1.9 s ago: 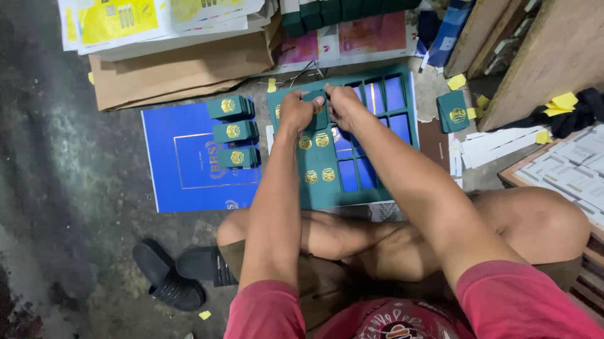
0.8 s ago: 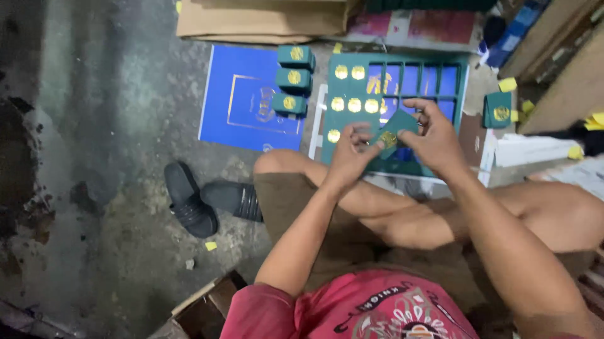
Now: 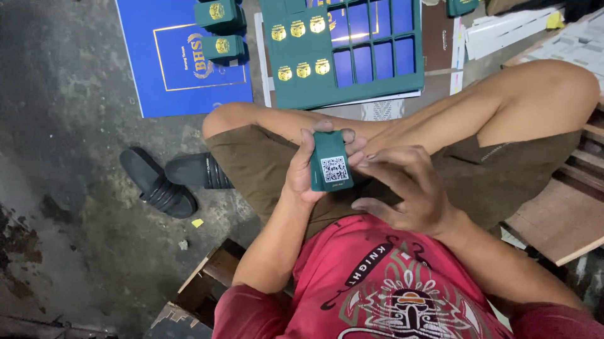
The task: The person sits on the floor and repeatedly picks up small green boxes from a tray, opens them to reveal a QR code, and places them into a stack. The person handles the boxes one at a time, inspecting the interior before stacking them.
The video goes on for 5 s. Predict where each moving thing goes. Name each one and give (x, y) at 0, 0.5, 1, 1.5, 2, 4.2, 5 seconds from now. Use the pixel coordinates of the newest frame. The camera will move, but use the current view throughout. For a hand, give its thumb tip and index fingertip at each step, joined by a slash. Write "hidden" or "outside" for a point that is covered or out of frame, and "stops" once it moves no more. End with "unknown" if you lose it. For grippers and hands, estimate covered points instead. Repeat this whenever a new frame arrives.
stack of green QR cards: (330, 161) (338, 165) (336, 164) (336, 161) (329, 147) (296, 123) (307, 127)
left hand: (303, 130)/(327, 122) (329, 129)/(346, 132) (323, 131)/(344, 134) (320, 131)/(346, 125) (306, 119)/(324, 119) (273, 106)/(288, 99) (284, 106)/(300, 102)
right hand: (352, 200)/(357, 165) (338, 186)/(340, 160) (342, 183)/(343, 163) (347, 178)/(345, 161) (360, 158)/(361, 149) outside (464, 2)/outside

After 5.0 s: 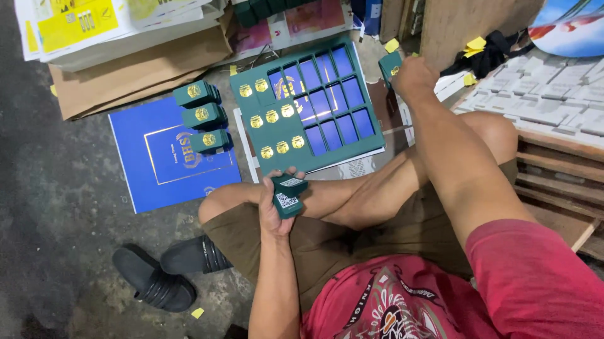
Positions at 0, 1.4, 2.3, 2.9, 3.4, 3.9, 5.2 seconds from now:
stack of green QR cards: (288, 195) (285, 198) (286, 198) (288, 199) (290, 200) (288, 203) (317, 202)
few green cards with gold logo: (391, 66) (387, 67) (384, 69) (387, 71) (323, 142) hidden hidden
left hand: (265, 181)/(279, 175) (264, 182)/(277, 175) (264, 181)/(278, 176) (266, 183)/(280, 176) (261, 179)/(283, 172) (261, 183)/(280, 165) (295, 187)/(306, 180)
right hand: (395, 79)/(410, 73) (382, 85)/(408, 74) (395, 82)/(404, 76) (394, 80)/(403, 84) (345, 135)/(341, 121) (302, 220)/(297, 218) (320, 209)/(316, 195)

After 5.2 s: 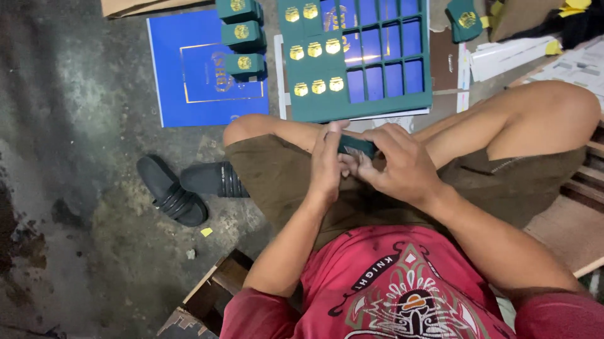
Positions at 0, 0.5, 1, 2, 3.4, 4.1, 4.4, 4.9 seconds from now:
stack of green QR cards: (356, 146) (351, 156) (359, 160) (351, 169) (341, 148) (283, 123) (257, 119) (208, 58)
left hand: (334, 127)/(345, 123) (339, 124)/(351, 143) (347, 135)/(357, 156) (353, 140)/(364, 153) (330, 126)/(334, 136) (299, 152)/(240, 93) (288, 133)/(261, 101) (230, 120)/(179, 110)
right hand: (360, 153)/(359, 137) (360, 165)/(359, 151) (386, 145)/(379, 146) (393, 152)/(381, 156) (355, 160)/(355, 145) (294, 138)/(301, 126) (272, 131)/(275, 117) (226, 76)/(224, 59)

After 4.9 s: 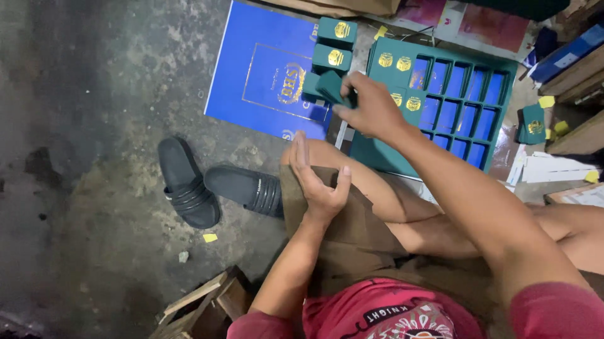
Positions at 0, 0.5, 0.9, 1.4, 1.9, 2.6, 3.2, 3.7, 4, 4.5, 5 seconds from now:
stack of green QR cards: (331, 89) (321, 86) (321, 85) (351, 90) stops
stack of green QR cards: (413, 106) (413, 106) (413, 106) (413, 106) (413, 106) (413, 106) (413, 106) (403, 116) (407, 120) (409, 119) (404, 117)
left hand: (346, 165)/(298, 138) (346, 165)/(313, 138) (347, 163)/(320, 139) (343, 160)/(338, 143) (392, 143)/(399, 114) (401, 158)/(390, 98) (400, 157)/(390, 96) (400, 159)/(386, 96) (396, 161)/(386, 99) (414, 116)/(387, 98) (409, 109)/(394, 109)
right hand: (338, 111)/(345, 95) (332, 101)/(328, 88) (336, 103)/(331, 88) (364, 111)/(367, 93) (445, 136)/(451, 121) (406, 116)/(414, 114) (409, 110)/(415, 115) (412, 100)/(407, 106) (410, 101)/(406, 103) (417, 102)/(411, 105) (425, 95)/(416, 109)

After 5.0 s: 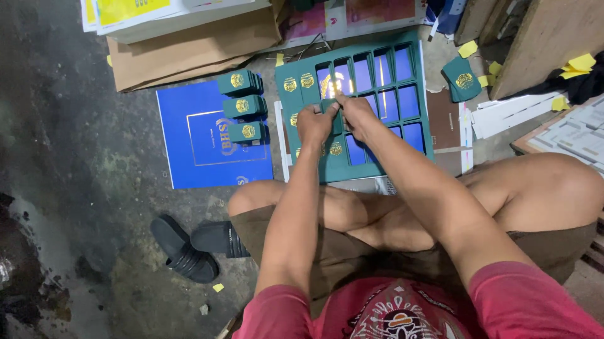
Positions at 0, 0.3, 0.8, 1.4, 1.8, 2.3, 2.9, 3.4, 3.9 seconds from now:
stack of green QR cards: (332, 117) (327, 116) (325, 116) (339, 134) (377, 152) (366, 165) (371, 190) (375, 185) (364, 179)
left hand: (336, 107)/(325, 110) (329, 102)/(318, 106) (319, 98)/(307, 105) (303, 122)/(322, 122) (351, 128)/(351, 134) (353, 142)/(352, 141) (357, 167)/(360, 177) (358, 185)/(368, 176) (347, 151)/(339, 151)
right hand: (338, 92)/(337, 107) (339, 89)/(335, 103) (329, 114)/(332, 113) (351, 141)/(358, 123) (375, 166)/(379, 139) (379, 165)/(373, 150) (390, 173)/(380, 169) (389, 178)/(377, 175) (371, 190)/(368, 168)

